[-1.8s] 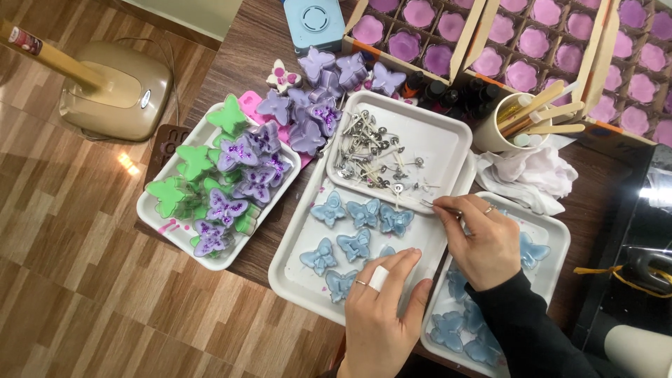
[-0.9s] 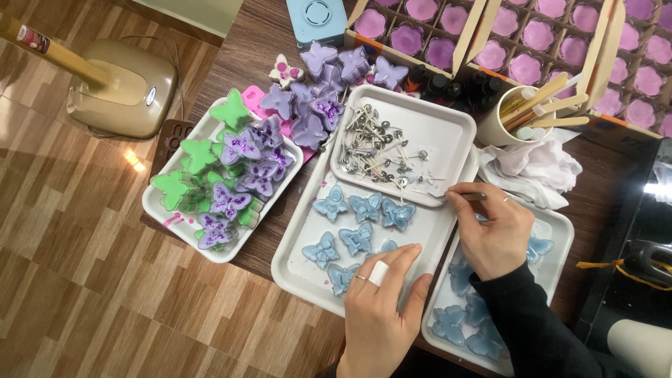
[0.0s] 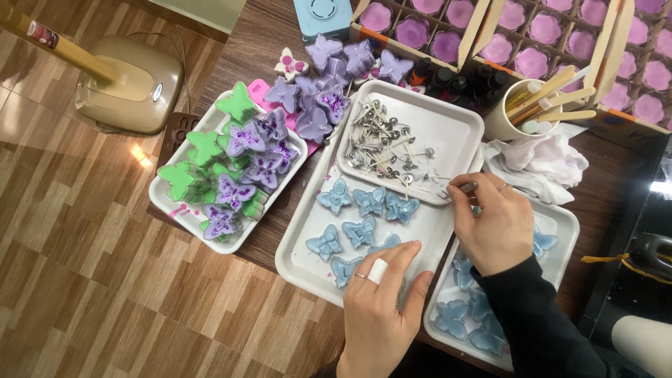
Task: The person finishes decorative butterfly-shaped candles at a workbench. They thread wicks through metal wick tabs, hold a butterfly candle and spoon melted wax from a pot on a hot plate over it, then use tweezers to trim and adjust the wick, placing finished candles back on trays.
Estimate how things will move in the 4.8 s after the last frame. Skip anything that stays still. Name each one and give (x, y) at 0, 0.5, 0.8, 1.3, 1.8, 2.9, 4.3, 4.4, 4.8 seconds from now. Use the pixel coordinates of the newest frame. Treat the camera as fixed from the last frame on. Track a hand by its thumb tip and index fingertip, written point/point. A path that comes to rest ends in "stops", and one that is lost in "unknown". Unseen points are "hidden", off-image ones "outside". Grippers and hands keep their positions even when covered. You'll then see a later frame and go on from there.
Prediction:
metal tweezers: (458, 185) (457, 182) (460, 174) (448, 172) (449, 173) (579, 305) outside stops
left hand: (427, 273)/(414, 244) (428, 274)/(415, 244) (423, 274)/(410, 246) (417, 273)/(403, 246) (416, 274)/(403, 246) (448, 314)/(436, 287) outside outside outside
right hand: (452, 187)/(454, 184) (449, 184)/(453, 181) (455, 173)/(458, 169) (441, 172)/(443, 167) (443, 172)/(444, 167) (571, 303)/(566, 298) outside outside outside

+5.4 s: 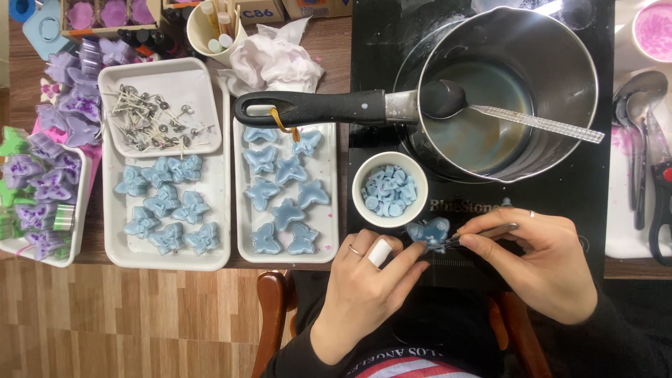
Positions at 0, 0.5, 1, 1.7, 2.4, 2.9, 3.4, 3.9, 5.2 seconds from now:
metal tweezers: (480, 234) (479, 235) (480, 232) (480, 234) (483, 239) (476, 255) (479, 250) (479, 250) (490, 248)
blue butterfly candle with white pearls: (428, 232) (428, 232) (428, 232) (428, 232) (428, 232) (428, 232) (428, 232) (428, 232) (420, 245)
left hand: (423, 265)/(421, 244) (424, 266)/(423, 241) (422, 262)/(418, 241) (427, 267)/(424, 248) (427, 264)/(421, 244) (408, 257)/(412, 235) (396, 258)/(408, 237) (395, 258)/(407, 236) (412, 260)/(400, 228)
right hand: (469, 243)/(464, 230) (468, 245)/(465, 232) (471, 242)/(464, 227) (468, 242)/(462, 229) (471, 247)/(468, 234) (461, 259)/(462, 250) (465, 253)/(465, 243) (462, 251)/(465, 241) (484, 250)/(488, 236)

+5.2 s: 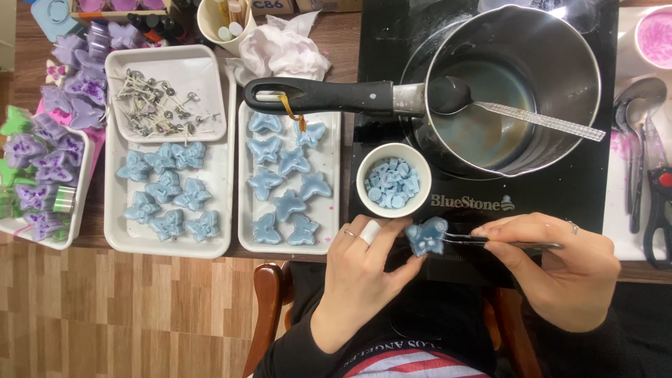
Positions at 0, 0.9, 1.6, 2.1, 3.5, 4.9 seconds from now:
metal tweezers: (496, 242) (383, 263) (233, 194) (244, 185) (242, 190) (300, 214)
blue butterfly candle with white pearls: (426, 236) (307, 259) (193, 185) (202, 169) (189, 178) (189, 178)
left hand: (417, 251)/(407, 219) (310, 274)/(284, 247) (207, 202)/(174, 184) (211, 186)/(186, 164) (214, 205)/(207, 192) (274, 232)/(261, 213)
right hand: (490, 244)/(495, 230) (396, 259)/(397, 251) (235, 197)/(226, 184) (248, 189)/(241, 176) (249, 198)/(241, 185) (304, 217)/(295, 209)

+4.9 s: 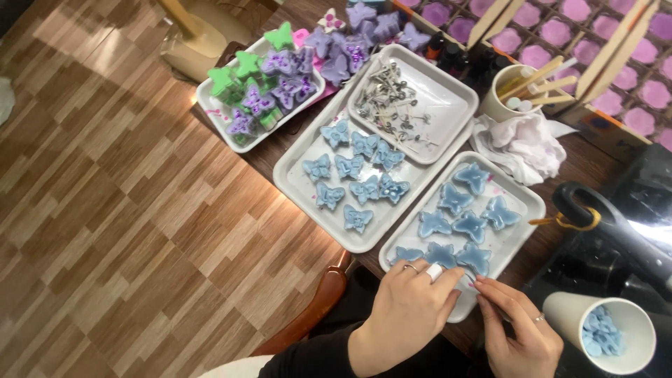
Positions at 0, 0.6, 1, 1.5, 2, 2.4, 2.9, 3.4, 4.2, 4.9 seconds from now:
metal tweezers: (478, 290) (474, 285) (474, 284) (475, 285) (476, 286) (475, 286) (478, 290) (481, 289) (486, 292) (489, 298)
left hand: (460, 293)/(460, 271) (455, 291)/(456, 270) (452, 286)/(453, 265) (451, 290)/(453, 268) (453, 289)/(454, 269) (453, 289)/(454, 268) (451, 287)/(452, 266) (448, 287)/(450, 265) (432, 282)/(443, 249) (431, 278)/(441, 248)
right hand: (477, 294)/(478, 284) (479, 294)/(480, 284) (482, 294)/(484, 283) (483, 295)/(484, 286) (482, 296)/(483, 285) (481, 297)/(483, 286) (483, 298)/(485, 288) (484, 295)/(488, 286) (488, 296)/(494, 288) (489, 302)/(493, 292)

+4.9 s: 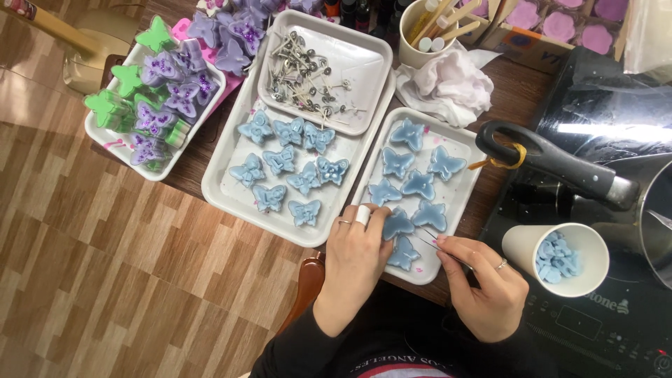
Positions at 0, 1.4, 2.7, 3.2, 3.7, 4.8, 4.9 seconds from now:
metal tweezers: (439, 246) (452, 261) (455, 264) (460, 269) (457, 268) (456, 259) (454, 258)
plain blue butterfly candle: (398, 224) (418, 238) (396, 236) (405, 254) (385, 239) (396, 224) (399, 222)
left hand: (387, 241)/(386, 210) (405, 260)/(413, 230) (398, 257)/(379, 225) (402, 272)/(390, 240) (393, 265)/(364, 228) (399, 243)/(380, 213) (403, 241)/(383, 211)
right hand: (441, 249)/(441, 239) (452, 262)/(461, 257) (439, 258)/(455, 253) (449, 269)/(464, 264) (453, 269)/(460, 266) (448, 257)/(454, 253) (447, 258)/(453, 254)

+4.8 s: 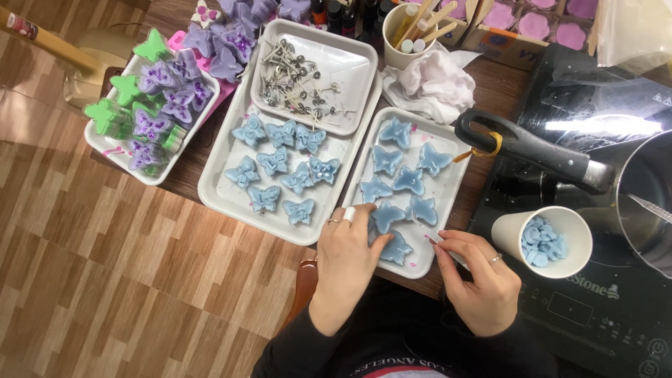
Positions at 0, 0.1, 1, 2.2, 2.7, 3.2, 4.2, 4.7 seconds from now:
metal tweezers: (445, 248) (443, 247) (442, 246) (428, 252) (508, 294) (586, 294) (604, 292) hidden
plain blue butterfly candle: hidden hidden hidden (368, 246) (484, 319) (603, 346) (639, 348) outside
left hand: (391, 236)/(371, 207) (394, 234)/(375, 205) (390, 237)/(376, 210) (386, 259)/(363, 211) (466, 326)/(463, 260) (541, 353)/(561, 286) (616, 369)/(652, 298) (648, 365)/(669, 290)
right hand: (437, 247)/(443, 242) (436, 247)/(442, 243) (435, 248)/(440, 242) (428, 252)/(432, 248) (499, 294)/(510, 294) (561, 295)/(570, 289) (579, 321)/(567, 288) (628, 321)/(604, 289)

